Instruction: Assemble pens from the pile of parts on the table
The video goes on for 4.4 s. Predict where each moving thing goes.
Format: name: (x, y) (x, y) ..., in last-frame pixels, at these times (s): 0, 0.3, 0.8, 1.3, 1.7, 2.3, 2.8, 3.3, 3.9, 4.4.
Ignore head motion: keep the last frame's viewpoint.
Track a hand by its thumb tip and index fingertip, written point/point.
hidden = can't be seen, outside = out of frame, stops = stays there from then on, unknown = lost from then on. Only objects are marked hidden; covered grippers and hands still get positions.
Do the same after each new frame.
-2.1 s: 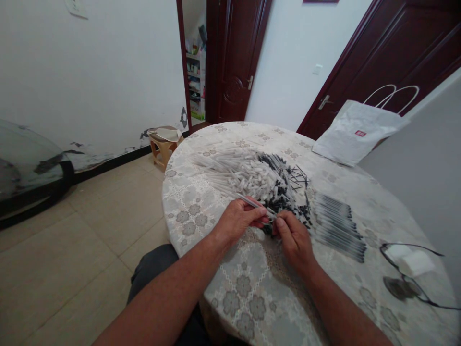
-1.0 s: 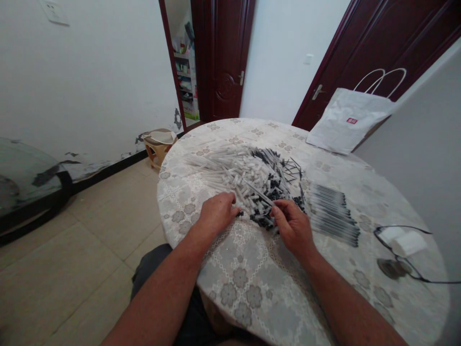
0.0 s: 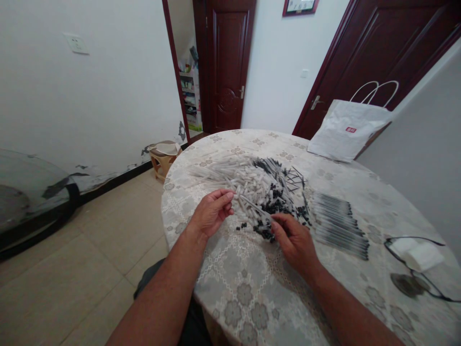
translucent pen barrel: (256, 209) (255, 209) (256, 209) (254, 210) (254, 211) (257, 214) (262, 214) (334, 202) hidden hidden
left hand: (235, 195)/(234, 194) (237, 197)/(233, 196) (238, 196)/(235, 197) (236, 195)/(235, 193) (237, 195)/(239, 194) (240, 196)/(242, 196) (257, 211)/(256, 209) (240, 204)/(240, 203) (230, 203)/(229, 200) (225, 205)/(228, 202)
right hand: (274, 225)/(271, 220) (272, 226)/(269, 221) (273, 225)/(269, 221) (272, 227)/(268, 222) (270, 228)/(266, 221) (268, 222)/(267, 226) (270, 225)/(265, 221) (339, 205)/(334, 203) (345, 215)/(336, 211) (346, 215)/(335, 209)

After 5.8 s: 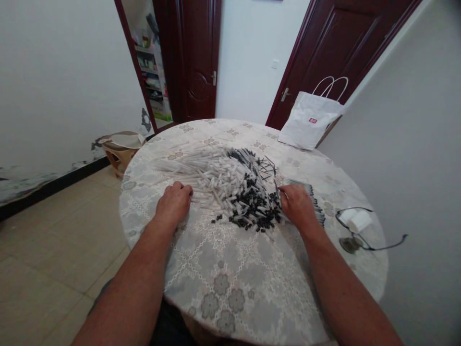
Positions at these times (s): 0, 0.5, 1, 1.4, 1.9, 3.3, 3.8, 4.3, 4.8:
translucent pen barrel: hidden (184, 189) (181, 183) (189, 188) (200, 187) (224, 202) (227, 203) (210, 194) (212, 198)
black ink refill: hidden hidden (275, 186) (274, 183) (252, 191) hidden hidden hidden hidden
left hand: (189, 196)/(191, 195) (189, 195)/(189, 190) (192, 190)/(189, 178) (195, 181)/(200, 183) (204, 184)/(204, 186) (224, 196)/(221, 196) (226, 198)/(226, 202) (210, 188)/(207, 194) (214, 189)/(210, 194)
right hand: (282, 193)/(278, 190) (279, 202)/(274, 200) (275, 200)/(272, 202) (289, 186)/(288, 184) (273, 193)/(271, 190) (240, 221)/(243, 217) (243, 216)/(245, 214) (255, 214)/(252, 212) (255, 213)/(254, 210)

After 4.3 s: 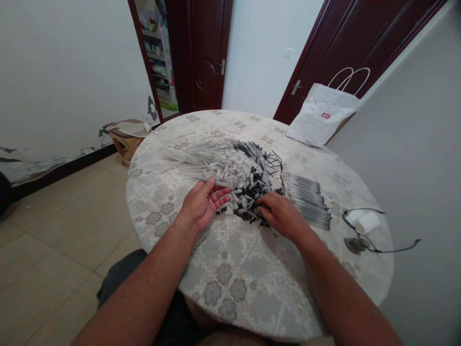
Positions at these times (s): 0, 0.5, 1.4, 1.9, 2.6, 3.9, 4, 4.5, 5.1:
translucent pen barrel: (216, 185) (218, 189) (229, 190) (230, 191) (228, 192) (232, 194) stops
left hand: (216, 180)/(213, 185) (220, 181)/(216, 186) (231, 188)/(228, 189) (233, 191)/(230, 189) (238, 194)/(233, 192) (240, 196)/(235, 195) stops
right hand: (260, 208)/(257, 206) (260, 207)/(259, 204) (251, 201)/(247, 197) (248, 202)/(248, 197) (249, 204)/(248, 200) (252, 205)/(250, 209) (253, 204)/(252, 215) (252, 205)/(251, 215) (253, 205)/(252, 219)

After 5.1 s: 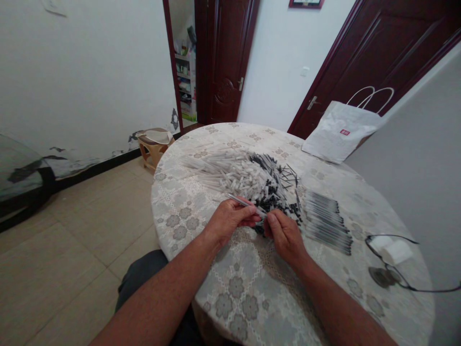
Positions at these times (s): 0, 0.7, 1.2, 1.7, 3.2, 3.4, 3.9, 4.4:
translucent pen barrel: (248, 205) (248, 205) (249, 206) (264, 197) (262, 198) (261, 199) (249, 202) (253, 201)
left hand: (258, 208)/(253, 207) (258, 208)/(253, 208) (259, 207)/(253, 209) (228, 191)/(226, 193) (231, 207)/(235, 206) (233, 192)/(232, 192) (230, 186)/(229, 184) (235, 192)/(237, 183)
right hand: (269, 217)/(268, 231) (270, 214)/(266, 230) (269, 213)/(264, 229) (275, 210)/(272, 213) (274, 212)/(270, 212) (274, 213)/(270, 214) (267, 219)/(264, 218) (268, 217)/(266, 216)

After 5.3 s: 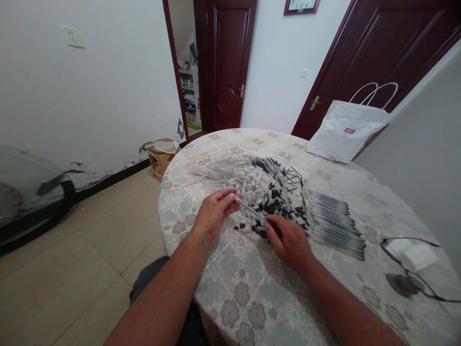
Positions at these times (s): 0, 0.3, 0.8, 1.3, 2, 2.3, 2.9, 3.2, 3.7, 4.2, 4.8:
translucent pen barrel: (251, 210) (251, 211) (251, 210) (261, 213) (334, 206) hidden hidden hidden hidden hidden hidden
left hand: (237, 195)/(237, 193) (237, 195)/(237, 194) (237, 195)/(237, 194) (256, 207)/(254, 205) (245, 206)/(244, 204) (241, 207)/(241, 205) (232, 211)/(234, 209) (237, 215)/(239, 211) (237, 217)/(239, 213) (236, 218)/(238, 217) (236, 214)/(240, 211)
right hand: (267, 226)/(263, 222) (265, 229)/(258, 221) (264, 222)/(262, 225) (270, 220)/(265, 217) (335, 210)/(332, 208) (337, 213)/(332, 211) (324, 207)/(321, 204) (309, 211)/(307, 209) (308, 209)/(311, 211) (307, 212)/(312, 213) (305, 205)/(305, 206)

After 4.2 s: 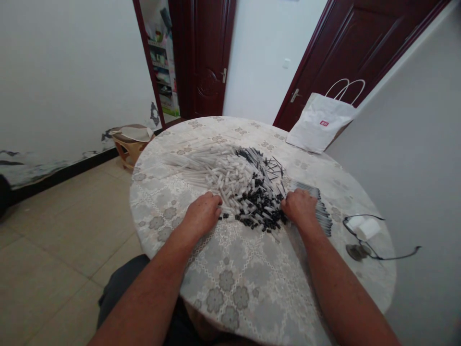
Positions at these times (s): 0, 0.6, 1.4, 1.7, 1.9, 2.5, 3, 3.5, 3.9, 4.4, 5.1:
black ink refill: hidden (281, 184) (269, 193) (263, 194) (261, 194) (259, 195) (259, 197) (254, 201) stops
translucent pen barrel: hidden hidden hidden hidden (204, 191) (216, 191) stops
left hand: (219, 210)/(221, 208) (219, 205)/(223, 202) (198, 195)/(204, 190) (198, 199)/(203, 194) (206, 195)/(212, 192) (216, 202)/(222, 201) (219, 197)/(224, 191) (224, 189)/(223, 186) (221, 186)/(215, 185) (222, 185)/(219, 190) (223, 185)/(219, 190)
right hand: (286, 200)/(290, 200) (285, 193)/(285, 194) (278, 200)/(272, 197) (276, 202)/(268, 198) (274, 203)/(267, 198) (272, 205)/(264, 200) (268, 206)/(262, 201) (268, 211)/(261, 207) (269, 215)/(261, 212) (271, 214)/(264, 210) (272, 213)/(265, 209)

